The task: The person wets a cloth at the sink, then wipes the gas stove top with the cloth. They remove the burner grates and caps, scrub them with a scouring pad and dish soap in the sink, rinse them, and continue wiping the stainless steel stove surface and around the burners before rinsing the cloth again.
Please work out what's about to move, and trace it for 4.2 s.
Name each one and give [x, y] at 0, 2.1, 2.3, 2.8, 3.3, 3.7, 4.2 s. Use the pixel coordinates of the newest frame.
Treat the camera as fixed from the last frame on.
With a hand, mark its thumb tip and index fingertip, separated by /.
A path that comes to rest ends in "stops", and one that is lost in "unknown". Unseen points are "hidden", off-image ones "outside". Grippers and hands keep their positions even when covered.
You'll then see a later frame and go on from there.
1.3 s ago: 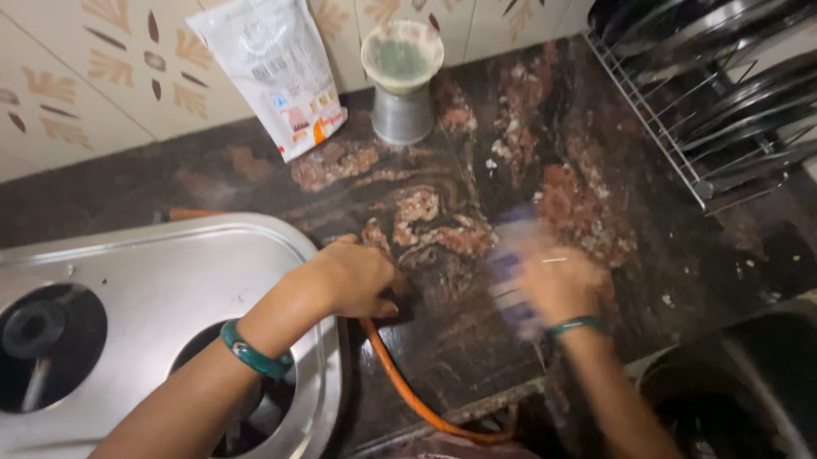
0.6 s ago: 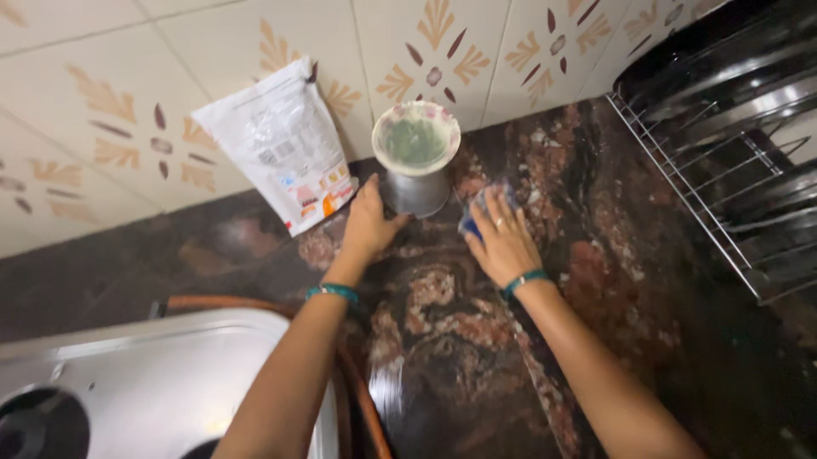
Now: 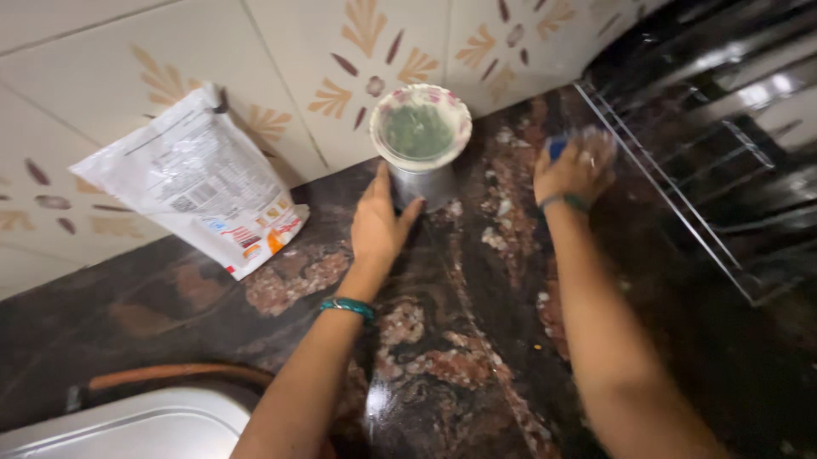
blue striped cloth: [577, 148] [626, 443] outside outside outside outside outside
left hand: [421, 202]/[381, 161] [556, 366]/[554, 322] [571, 411]/[566, 366] outside [704, 425]/[682, 357] [675, 418]/[687, 361] [673, 425]/[687, 366]
right hand: [547, 156]/[583, 133] outside outside outside outside outside outside

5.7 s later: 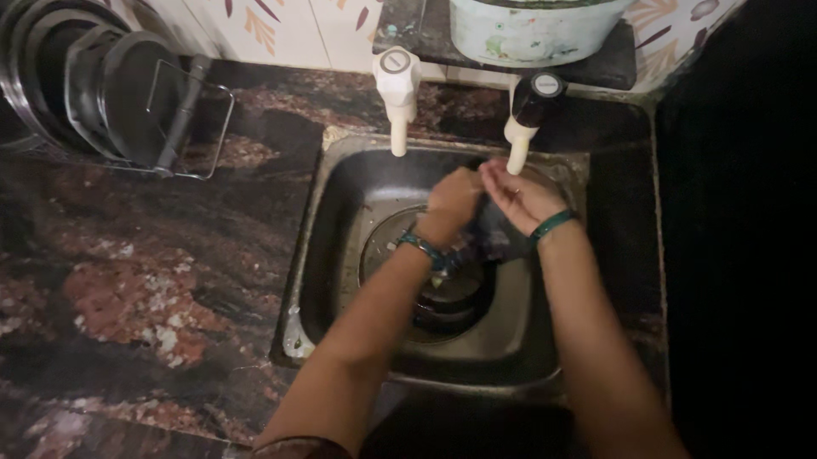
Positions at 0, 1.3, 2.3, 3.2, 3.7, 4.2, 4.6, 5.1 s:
blue striped cloth: [485, 232] [481, 211] [475, 216] [482, 234] [472, 196] [502, 183] [491, 209] [480, 188]
left hand: [473, 193]/[480, 186] [470, 182]/[459, 174] [474, 167]/[467, 139] [496, 198]/[478, 159] [487, 142]/[476, 152] [437, 158]/[428, 143] [459, 164]/[455, 156] [468, 145]/[483, 148]
right hand: [503, 163]/[496, 155] [500, 195]/[503, 191] [493, 207]/[489, 198] [496, 178]/[491, 177] [494, 209]/[487, 205] [564, 151]/[564, 148] [522, 171]/[522, 169] [446, 236]/[458, 209]

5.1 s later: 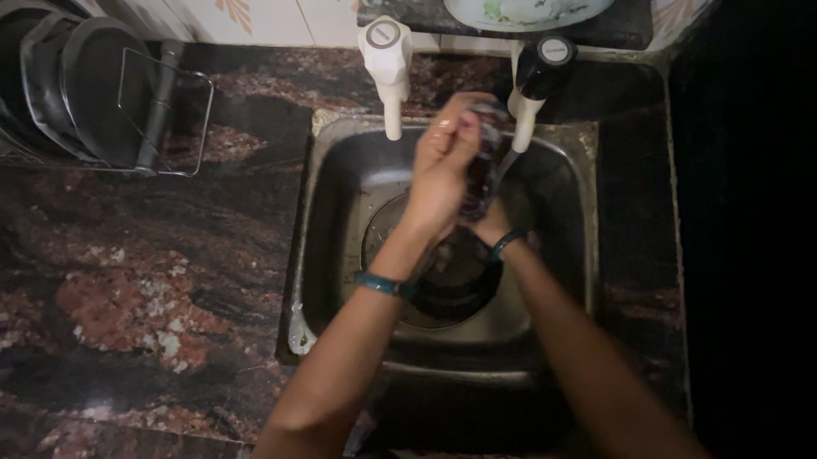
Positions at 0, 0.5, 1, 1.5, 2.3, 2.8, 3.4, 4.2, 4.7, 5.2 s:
blue striped cloth: [483, 166] [489, 193] [488, 214] [493, 219] [463, 234] [481, 255] [507, 281] [451, 221] [428, 222] outside
black tap knob: [549, 61] [549, 61] [549, 61] [549, 61] [549, 61] [549, 61] [549, 61] [549, 61] [555, 39] hidden
left hand: [469, 123]/[485, 125] [440, 186]/[456, 191] [491, 197]/[496, 197] [492, 220]/[509, 211] [488, 256]/[471, 244] [488, 245]/[508, 252] [539, 297]/[530, 277] [471, 230]/[458, 232] [449, 264]/[409, 224] [161, 443]/[59, 432]
right hand: [449, 216]/[460, 187] [502, 176]/[497, 154] [524, 179]/[532, 149] [558, 94]/[558, 81] [468, 179]/[463, 184] [476, 230]/[437, 221] [481, 192]/[440, 179] [446, 170]/[451, 166] [533, 46]/[545, 26] unknown

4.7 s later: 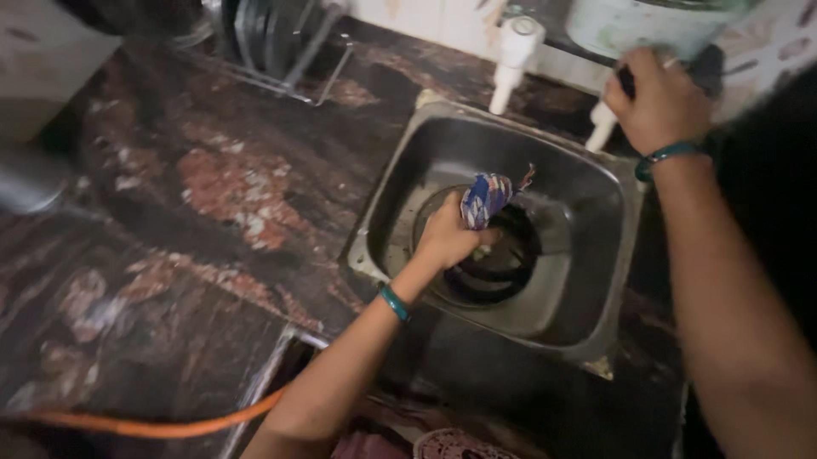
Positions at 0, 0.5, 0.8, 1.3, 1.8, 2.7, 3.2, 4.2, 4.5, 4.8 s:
blue striped cloth: [486, 200] [288, 263] outside outside outside outside outside outside outside outside
left hand: [495, 237]/[468, 200] [279, 251]/[248, 195] outside unknown

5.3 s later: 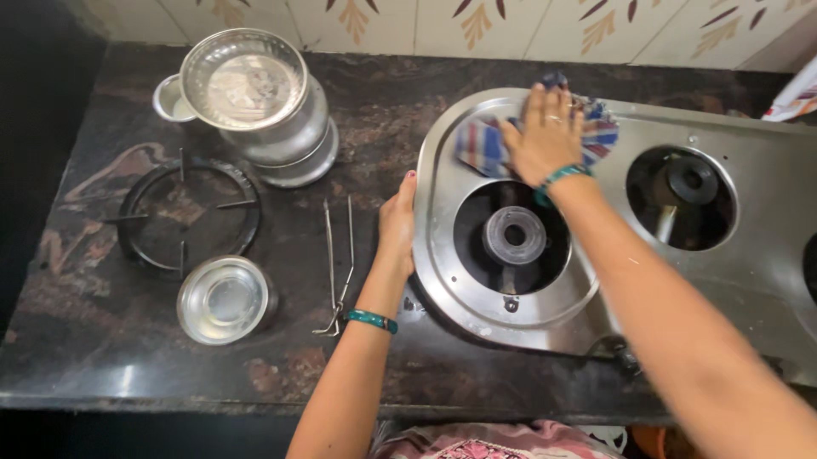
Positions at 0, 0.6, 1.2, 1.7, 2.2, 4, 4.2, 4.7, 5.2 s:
blue striped cloth: [536, 135] [491, 142] [509, 311] [540, 333] [516, 313] [484, 150] [467, 233] [472, 210] [566, 324]
stainless steel gas stove: [664, 236] [655, 235] [643, 232] [644, 241] [642, 240] [609, 221] [626, 222] stops
left hand: [410, 176]/[433, 186] [407, 213]/[432, 209] [413, 217]/[445, 213] [415, 217]/[446, 213] [414, 214]/[445, 212] [399, 219]/[466, 219] [394, 222]/[460, 221] [388, 219]/[456, 214] [392, 225]/[471, 232]
right hand: [490, 128]/[524, 84] [453, 151]/[477, 90] [461, 350]/[459, 280] [513, 360]/[494, 319] [469, 329]/[471, 283] [428, 134]/[434, 130] [415, 232]/[419, 221] [417, 205]/[427, 141] [533, 371]/[503, 346]

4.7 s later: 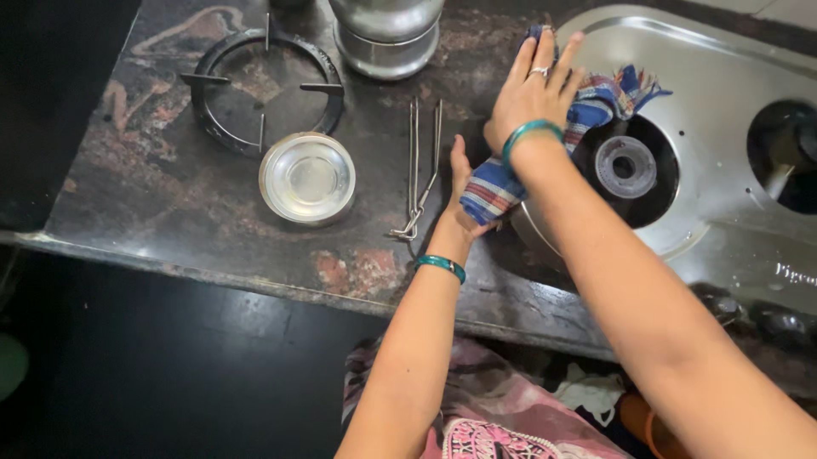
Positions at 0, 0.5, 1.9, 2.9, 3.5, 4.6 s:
blue striped cloth: [555, 134] [641, 261] [576, 129] [656, 279] [692, 252] [675, 99]
stainless steel gas stove: [709, 185] [716, 177] [674, 180] [754, 201] [756, 208] [756, 208]
left hand: [454, 137]/[525, 145] [463, 140]/[543, 163] [486, 147]/[556, 166] [466, 141]/[529, 166] [595, 157]/[590, 103] [592, 157]/[569, 111]
right hand: [496, 121]/[526, 47] [591, 306]/[565, 276] [520, 119]/[530, 117] [643, 263]/[661, 221] [681, 192]/[700, 158] [693, 26]/[722, 15]

